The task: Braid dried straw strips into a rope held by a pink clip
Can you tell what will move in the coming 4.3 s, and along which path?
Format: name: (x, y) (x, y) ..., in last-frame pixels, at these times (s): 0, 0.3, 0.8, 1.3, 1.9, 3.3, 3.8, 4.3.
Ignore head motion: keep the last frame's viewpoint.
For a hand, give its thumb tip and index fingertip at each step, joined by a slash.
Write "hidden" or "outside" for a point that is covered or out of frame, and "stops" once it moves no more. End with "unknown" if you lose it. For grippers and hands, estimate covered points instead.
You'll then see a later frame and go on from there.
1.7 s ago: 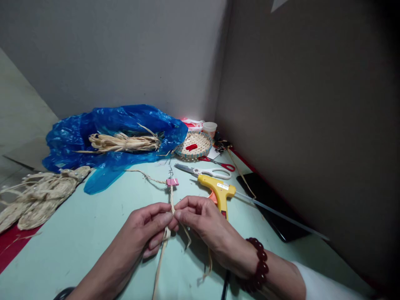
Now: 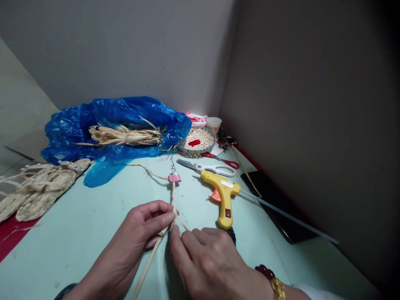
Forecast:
left hand: (178, 214)/(174, 215) (178, 216)/(175, 215) (176, 218)/(175, 216) (174, 216)/(167, 217) (179, 215)/(168, 211) (180, 210)/(176, 220) (181, 213)/(177, 226) (179, 207)/(176, 220)
right hand: (181, 251)/(168, 234) (178, 216)/(176, 206) (174, 211)/(173, 220) (174, 216)/(176, 225) (176, 214)/(172, 223) (187, 222)/(185, 228) (190, 214)/(193, 228) (188, 226)/(190, 233)

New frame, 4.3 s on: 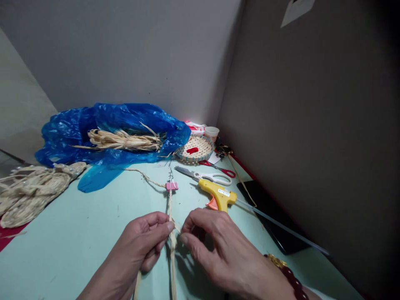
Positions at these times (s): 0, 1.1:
left hand: (177, 215)/(173, 229) (183, 224)/(174, 233)
right hand: (186, 235)/(187, 243) (185, 227)/(183, 235)

